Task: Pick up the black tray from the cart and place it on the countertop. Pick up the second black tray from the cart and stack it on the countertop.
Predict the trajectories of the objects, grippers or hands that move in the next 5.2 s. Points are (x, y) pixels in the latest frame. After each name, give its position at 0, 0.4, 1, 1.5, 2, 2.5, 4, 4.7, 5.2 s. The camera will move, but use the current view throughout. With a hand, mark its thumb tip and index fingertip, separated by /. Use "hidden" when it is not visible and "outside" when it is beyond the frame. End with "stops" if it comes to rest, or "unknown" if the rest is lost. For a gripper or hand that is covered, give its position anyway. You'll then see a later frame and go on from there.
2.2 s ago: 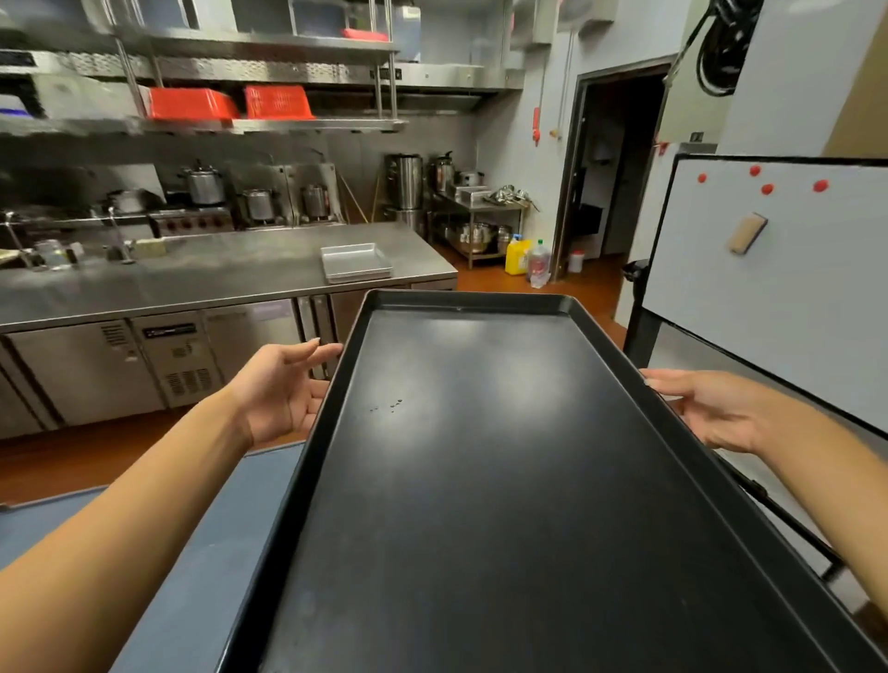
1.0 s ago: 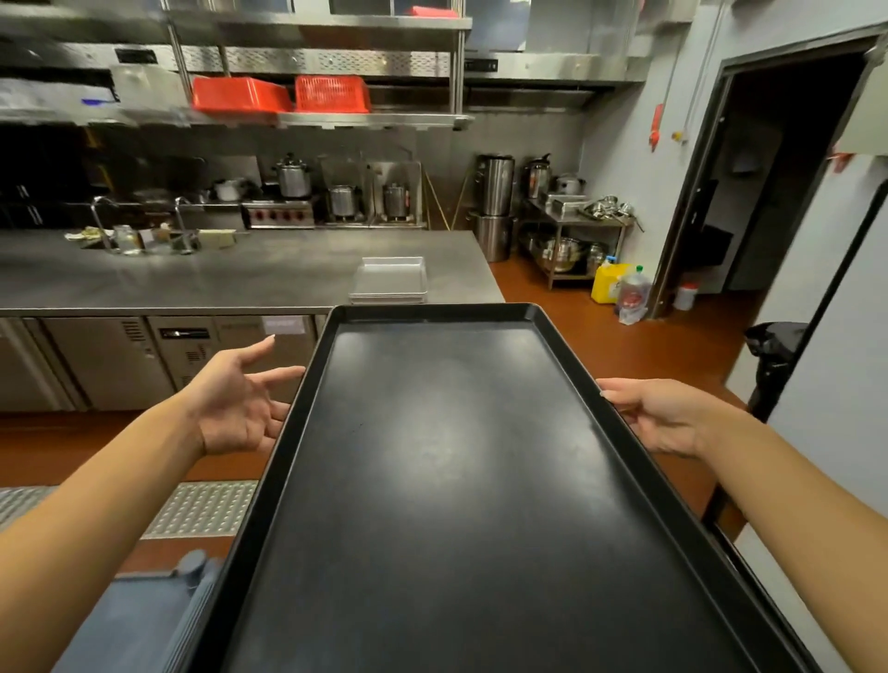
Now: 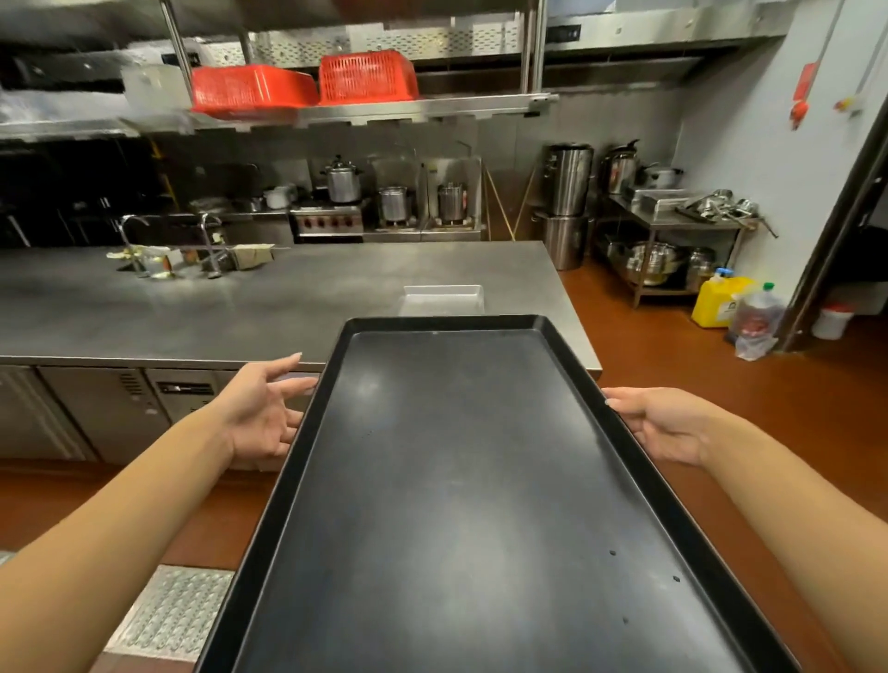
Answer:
black baking tray: (461, 479) (428, 326) (402, 269) (431, 263) (433, 274) (433, 282) (418, 248) (418, 248) hidden
left hand: (307, 360)/(327, 381) (330, 303)/(339, 323) (358, 296)/(361, 289) (381, 298)/(382, 290) (390, 300)/(390, 299) (390, 309)/(392, 307) (401, 267)/(391, 272) (260, 177)/(259, 185) (221, 216)/(165, 240)
right hand: (607, 410)/(590, 403) (539, 334)/(528, 333) (491, 299)/(483, 298) (491, 294)/(489, 292) (488, 302)/(485, 300) (487, 307)/(486, 304) (453, 254)/(466, 256) (353, 173)/(328, 183) (283, 169)/(217, 190)

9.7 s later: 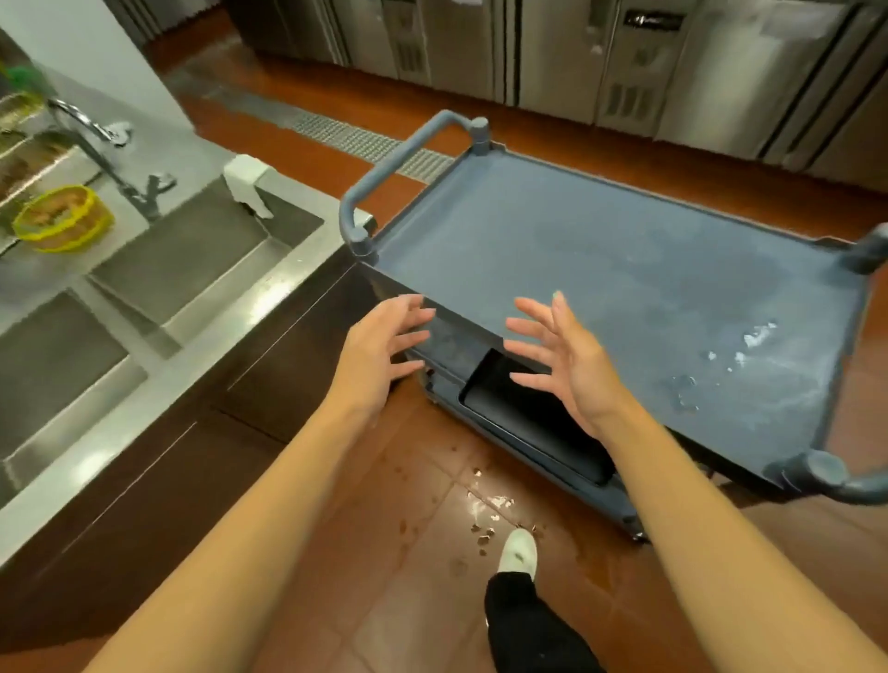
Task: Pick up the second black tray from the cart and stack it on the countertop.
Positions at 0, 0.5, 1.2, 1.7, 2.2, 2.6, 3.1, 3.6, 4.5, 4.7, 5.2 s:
black baking tray: (534, 413) (534, 413) (534, 413) (534, 413) (534, 413) (552, 372) (558, 369) (551, 384) (446, 529) (429, 566) outside
left hand: (399, 296)/(426, 294) (449, 224)/(469, 233) (476, 349)/(490, 358) (516, 342)/(523, 354) (529, 335)/(528, 349) (522, 307)/(524, 314) (522, 312)/(521, 321) (518, 305)/(516, 317) (377, 400)/(390, 428) (362, 420)/(377, 449) (411, 579)/(418, 624)
right hand: (548, 290)/(510, 301) (575, 216)/(553, 241) (522, 387)/(503, 382) (570, 368)/(560, 372) (576, 363)/(570, 370) (645, 356)/(639, 357) (643, 369)/(638, 378) (643, 379)/(639, 383) (576, 539)/(558, 538) (569, 604)/(554, 596) outside

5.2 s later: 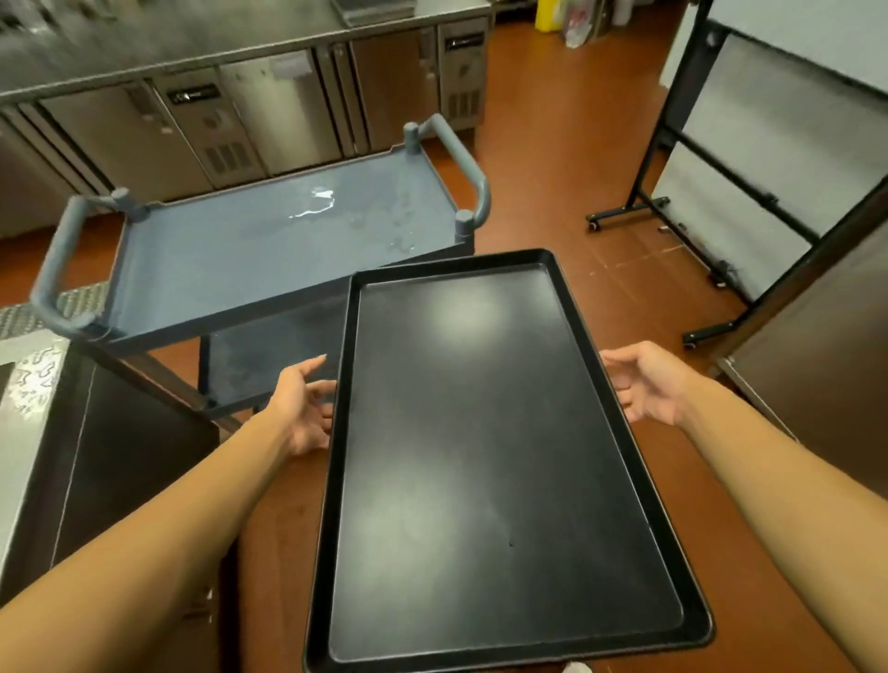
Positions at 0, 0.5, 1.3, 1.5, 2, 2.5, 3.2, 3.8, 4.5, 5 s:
black baking tray: (476, 430) (681, 308) (630, 12) outside outside outside outside outside outside outside
left hand: (330, 360)/(357, 387) (470, 306)/(479, 281) (487, 47)/(496, 37) (493, 19)/(499, 10) outside outside outside outside outside outside
right hand: (600, 363)/(583, 367) (797, 287)/(758, 260) (714, 36)/(688, 28) outside outside outside outside outside outside outside

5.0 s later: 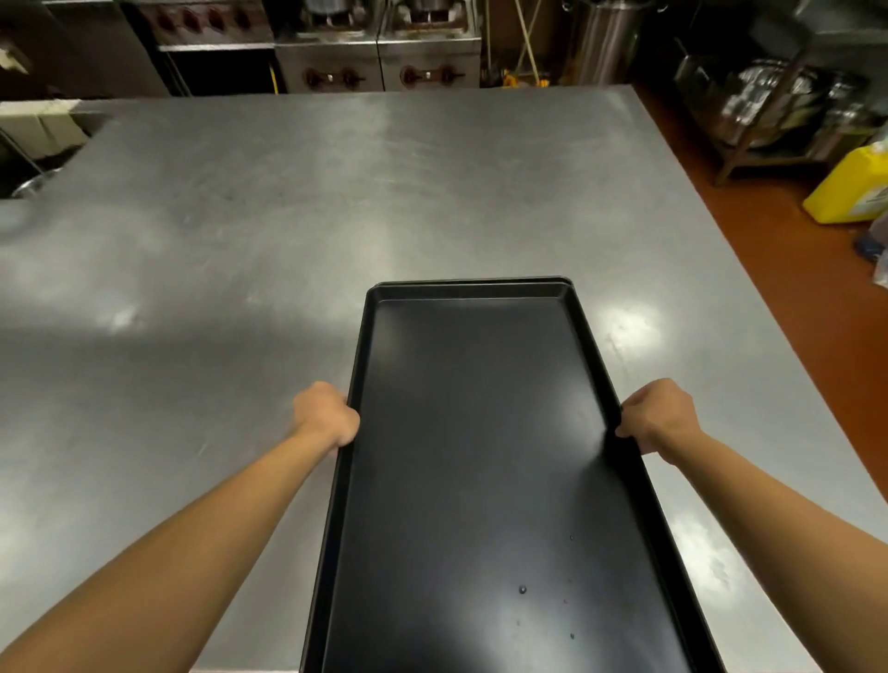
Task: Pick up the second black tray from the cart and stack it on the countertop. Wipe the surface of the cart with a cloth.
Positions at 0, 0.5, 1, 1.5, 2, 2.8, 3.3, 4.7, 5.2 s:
left hand: (339, 427)/(349, 431) (347, 425)/(355, 413) (344, 428)/(359, 427) (340, 315)/(305, 333) unknown
right hand: (631, 434)/(628, 433) (627, 431)/(629, 423) (623, 425)/(617, 420) (545, 318)/(576, 306) unknown

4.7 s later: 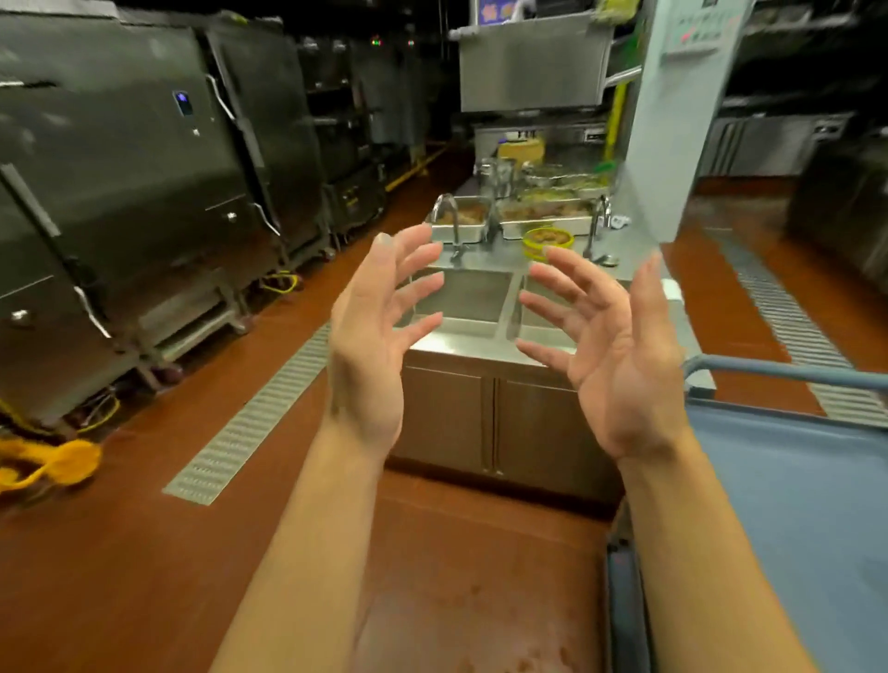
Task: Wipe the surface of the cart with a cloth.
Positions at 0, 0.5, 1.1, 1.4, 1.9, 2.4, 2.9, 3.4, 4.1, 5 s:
white cloth: (672, 290) (672, 290) (672, 290) (672, 290) (672, 290) (657, 300) (668, 287) (739, 300) (794, 496) (796, 537)
left hand: (381, 257)/(431, 234) (467, 181)/(500, 175) (549, 178)/(574, 185) (587, 202)/(603, 210) (640, 280)/(637, 289) (647, 312)/(648, 306) (661, 259)/(653, 261) (730, 263)/(727, 266) (761, 452)/(767, 458) (770, 466)/(783, 448)
right hand: (647, 268)/(547, 257) (597, 186)/(560, 190) (614, 170)/(606, 182) (658, 200)/(643, 213) (673, 282)/(678, 287) (669, 309)/(674, 309) (691, 264)/(691, 269) (781, 282)/(780, 283) (775, 527)/(780, 531) (790, 506)/(814, 507)

